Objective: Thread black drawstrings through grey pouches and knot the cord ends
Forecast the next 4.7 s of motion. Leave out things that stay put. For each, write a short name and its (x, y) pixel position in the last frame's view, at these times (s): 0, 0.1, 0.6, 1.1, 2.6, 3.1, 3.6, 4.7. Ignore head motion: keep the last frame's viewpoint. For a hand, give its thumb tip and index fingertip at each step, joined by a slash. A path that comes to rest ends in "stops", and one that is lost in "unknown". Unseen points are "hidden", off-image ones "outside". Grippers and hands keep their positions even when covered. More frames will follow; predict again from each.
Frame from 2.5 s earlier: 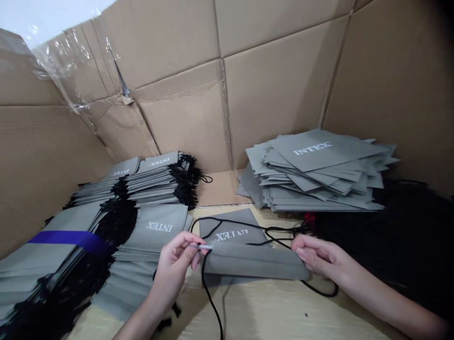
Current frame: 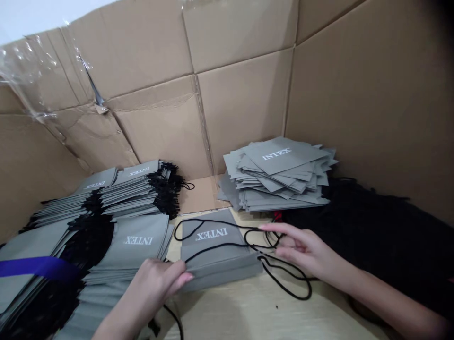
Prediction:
grey INTEX pouch: (220, 267) (217, 268) (200, 262) (199, 261) (186, 294) (189, 293) (183, 288) (194, 274)
black drawstring: (273, 269) (272, 270) (259, 267) (259, 269) (249, 298) (236, 292) (224, 265) (216, 253)
thin metal threading rod: (255, 247) (257, 246) (269, 230) (273, 224) (260, 247) (265, 267) (296, 263) (296, 263)
left hand: (187, 272)/(176, 287) (182, 268)/(172, 285) (169, 262)/(155, 281) (166, 260)/(152, 280) (224, 281)/(227, 278) (222, 267)/(221, 276) (217, 275)/(207, 290) (193, 248)/(189, 267)
right hand: (271, 247)/(256, 231) (274, 235)/(261, 217) (302, 201)/(293, 195) (318, 188)/(315, 188) (288, 205)/(285, 209) (240, 258)/(240, 238) (226, 253)/(221, 255) (248, 249)/(228, 239)

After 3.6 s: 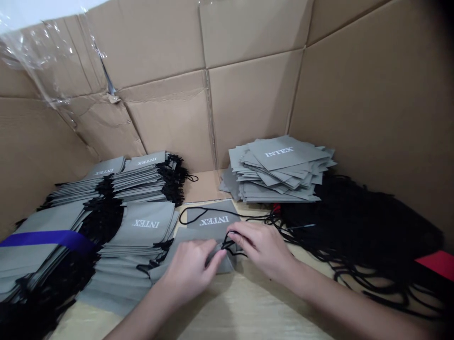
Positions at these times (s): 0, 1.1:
grey INTEX pouch: (193, 260) (202, 248)
black drawstring: (229, 243) (221, 234)
left hand: (223, 250)/(213, 262) (203, 227)/(197, 243)
right hand: (231, 232)/(226, 234) (250, 232)/(232, 223)

